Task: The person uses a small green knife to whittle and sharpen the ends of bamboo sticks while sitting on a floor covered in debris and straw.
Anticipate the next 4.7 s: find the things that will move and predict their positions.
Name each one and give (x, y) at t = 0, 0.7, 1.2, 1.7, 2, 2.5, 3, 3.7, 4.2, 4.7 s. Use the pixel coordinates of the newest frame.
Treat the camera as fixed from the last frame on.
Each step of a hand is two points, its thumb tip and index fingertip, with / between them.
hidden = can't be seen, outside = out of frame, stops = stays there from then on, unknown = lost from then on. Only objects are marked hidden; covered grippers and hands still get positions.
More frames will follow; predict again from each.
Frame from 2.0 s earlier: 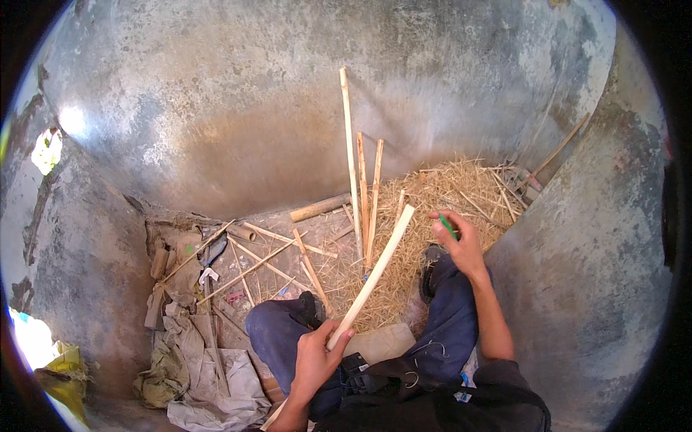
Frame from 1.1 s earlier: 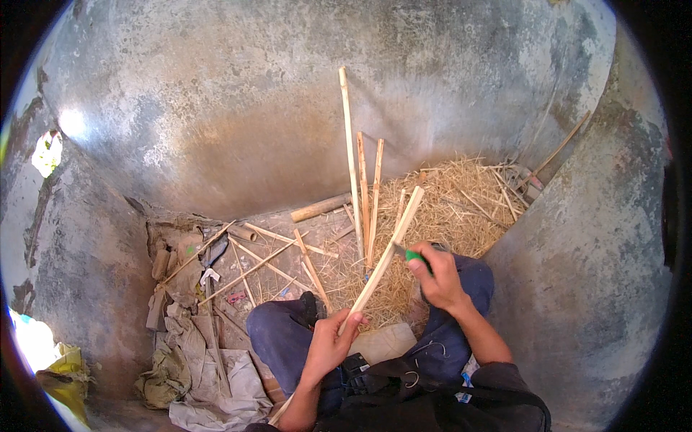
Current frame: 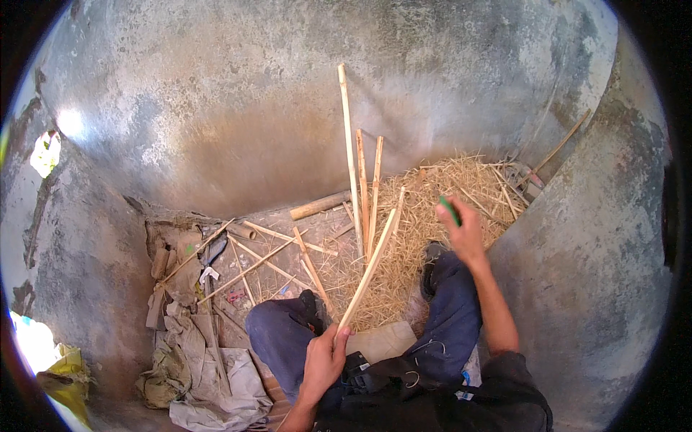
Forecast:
green utility knife: (450, 211) (462, 216) (389, 297) (387, 301) (451, 227) (391, 303) (457, 231) (396, 289) (401, 282) (393, 283)
flat bamboo strip: (345, 324) (381, 295) (375, 279) (381, 278) (371, 299) (381, 283) (384, 302) (384, 278) (374, 282) (372, 284)
left hand: (349, 329)/(349, 334) (354, 347)/(354, 354) (355, 315)/(352, 328) (364, 318)/(349, 320) (360, 333)/(345, 334) (369, 321)/(354, 319) (365, 337)/(355, 352) (361, 323)/(355, 338) (356, 330)/(351, 336) (356, 328)/(352, 334)
right hand: (440, 208)/(440, 206) (446, 205)/(439, 209) (379, 305)/(386, 291) (376, 311)/(385, 296) (440, 227)/(444, 226) (379, 313)/(387, 299) (445, 235)/(448, 234) (390, 289)/(399, 277) (389, 290)/(397, 278) (383, 290)/(393, 279)

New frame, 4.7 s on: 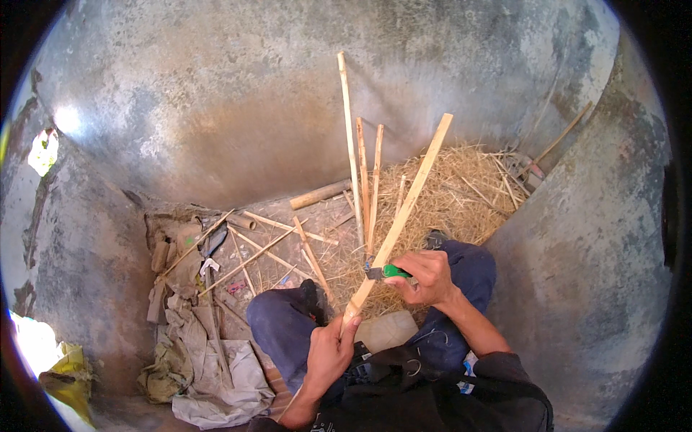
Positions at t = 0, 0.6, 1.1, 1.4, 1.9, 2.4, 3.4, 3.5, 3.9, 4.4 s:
green utility knife: (395, 271) (433, 229) (428, 236) (416, 243) (391, 275) (424, 243) (429, 244) (434, 252) (437, 252) (419, 275)
flat bamboo strip: (374, 272) (374, 282) (382, 271) (377, 261) (381, 260) (373, 267) (371, 279) (378, 279) (387, 278) (383, 268)
left hand: (357, 317)/(354, 323) (340, 321)/(340, 351) (349, 295)/(376, 298) (362, 295)/(370, 287) (369, 295)/(366, 286) (357, 313)/(361, 301) (347, 311)/(368, 319) (351, 306)/(374, 319) (360, 296)/(389, 308) (375, 300)/(379, 287)
right hand: (385, 279)/(395, 267) (415, 231)/(407, 222) (400, 240)/(396, 233) (410, 246)/(407, 240) (382, 284)/(390, 270) (415, 248)/(421, 241) (419, 246)/(416, 239) (408, 254)/(406, 243) (407, 257)/(405, 249) (405, 283)/(412, 266)

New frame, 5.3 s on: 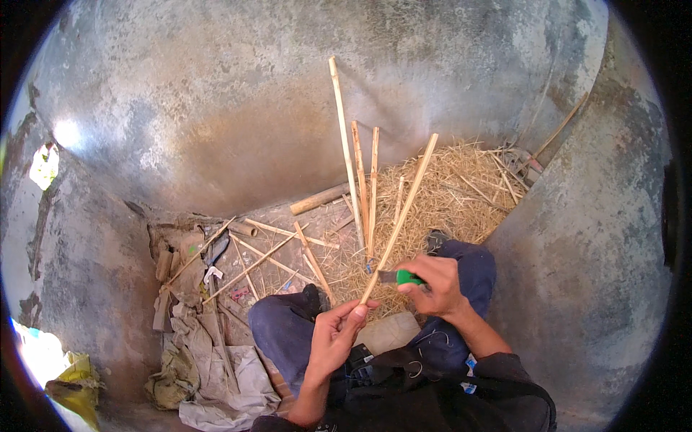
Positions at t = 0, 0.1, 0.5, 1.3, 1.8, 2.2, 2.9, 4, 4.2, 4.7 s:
green utility knife: (408, 278) (396, 285) (443, 218) (454, 202) (387, 278) (384, 267) (450, 182) (440, 226) (398, 270) (384, 284)
flat bamboo strip: (375, 276) (381, 271) (370, 298) (361, 313) (365, 288) (354, 296) (341, 332) (358, 296) (356, 289) (364, 287)
left hand: (364, 307)/(375, 304) (366, 306)/(377, 301) (361, 321)/(369, 316) (363, 324)/(359, 317) (362, 305)/(372, 304) (351, 314)/(360, 313) (341, 329)/(357, 341) (356, 301)/(368, 300) (358, 296)/(365, 288) (365, 300)/(360, 294)
right hand: (394, 287)/(400, 271) (384, 296)/(394, 277) (430, 221)/(438, 213) (440, 200)/(445, 198) (376, 288)/(387, 275) (374, 276)/(384, 261) (441, 178)/(447, 181) (443, 217)/(423, 220) (390, 276)/(395, 264) (374, 293)/(382, 278)

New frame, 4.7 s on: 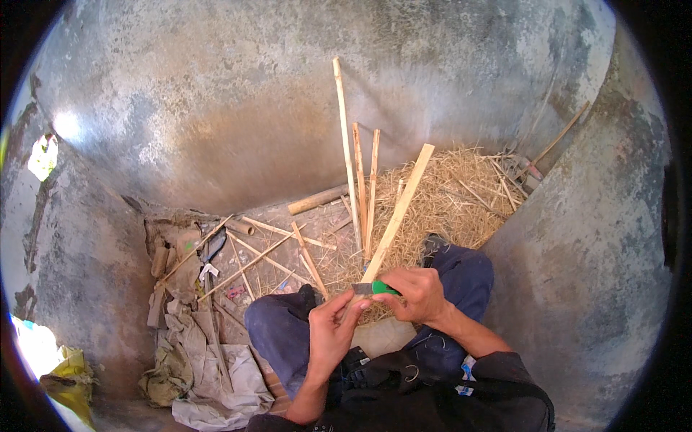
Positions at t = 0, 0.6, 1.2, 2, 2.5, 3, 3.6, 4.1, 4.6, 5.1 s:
green utility knife: (383, 287) (430, 242) (411, 248) (440, 233) (423, 246) (417, 240) (387, 277) (472, 188) (379, 282) (386, 257)
flat bamboo strip: (362, 289) (353, 307) (356, 306) (348, 326) (345, 314) (346, 317) (347, 320) (335, 346) (333, 324) (335, 326)
left hand: (363, 302)/(359, 297) (356, 315)/(357, 309) (362, 314)/(357, 307) (349, 308)/(369, 317) (364, 297)/(370, 287) (368, 304)/(363, 290) (360, 301)/(368, 292) (344, 326)/(357, 326) (342, 309)/(353, 313) (349, 314)/(353, 317)
right hand: (373, 296)/(381, 281) (421, 245)/(425, 238) (404, 255)/(412, 245) (411, 234)/(412, 221) (412, 256)/(414, 242) (412, 246)/(417, 236) (375, 286)/(383, 271) (455, 191)/(457, 189) (370, 290)/(377, 275) (383, 259)/(392, 247)

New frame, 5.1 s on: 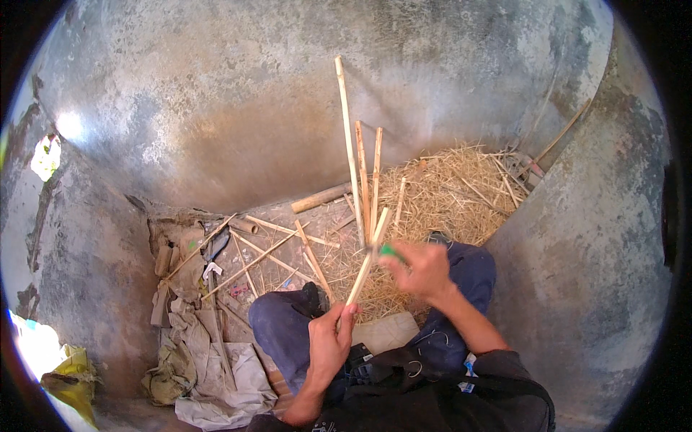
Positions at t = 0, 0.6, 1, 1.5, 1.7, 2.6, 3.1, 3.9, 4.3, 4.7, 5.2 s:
green utility knife: (390, 253) (444, 236) (439, 242) (440, 241) (440, 243) (438, 235) (375, 163) (355, 185) (353, 190) (344, 170) (354, 127)
flat bamboo strip: (339, 323) (220, 288) (178, 182) (229, 160) (275, 57) (483, 185) stops
long bamboo strip with knobbed end: (350, 152) (350, 152) (350, 152) (350, 152) (350, 152) (350, 152) (350, 152) (351, 149) (339, 152) (317, 123) (330, 90)
left hand: (353, 309)/(358, 313) (222, 288)/(226, 286) (179, 174)/(184, 171) (181, 130)/(192, 126) (232, 37)/(247, 36) (362, 282)/(357, 264) (366, 286)/(359, 269) (369, 289)/(362, 274) (370, 290)/(361, 275) (344, 235)/(320, 215) (324, 218)/(304, 199)
right hand: (388, 255)/(396, 243) (440, 241)/(447, 233) (438, 259)/(438, 237) (441, 258)/(440, 237) (437, 258)/(439, 239) (438, 245)/(437, 230) (366, 163)/(372, 167) (351, 191)/(346, 185) (348, 194)/(344, 192) (327, 171)/(322, 168) (323, 131)/(319, 129)

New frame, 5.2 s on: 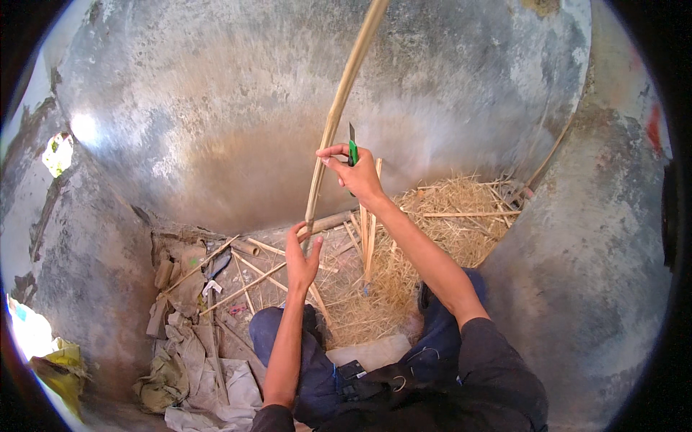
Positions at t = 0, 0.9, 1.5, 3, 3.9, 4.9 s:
green utility knife: (353, 157) (329, 228) (426, 234) (432, 253) (401, 274) (429, 221)
long bamboo strip with knobbed end: (332, 124) (320, 227) (365, 255) (383, 256) (380, 260) (356, 290)
left hand: (323, 240)/(305, 222) (289, 282)/(274, 255) (334, 306)/(342, 305) (358, 296)/(360, 306) (360, 306)/(353, 309) (347, 316)/(338, 324)
right hand: (324, 160)/(321, 158) (331, 230)/(316, 224) (404, 229)/(408, 215) (413, 258)/(409, 244) (387, 283)/(398, 268) (416, 223)/(425, 214)

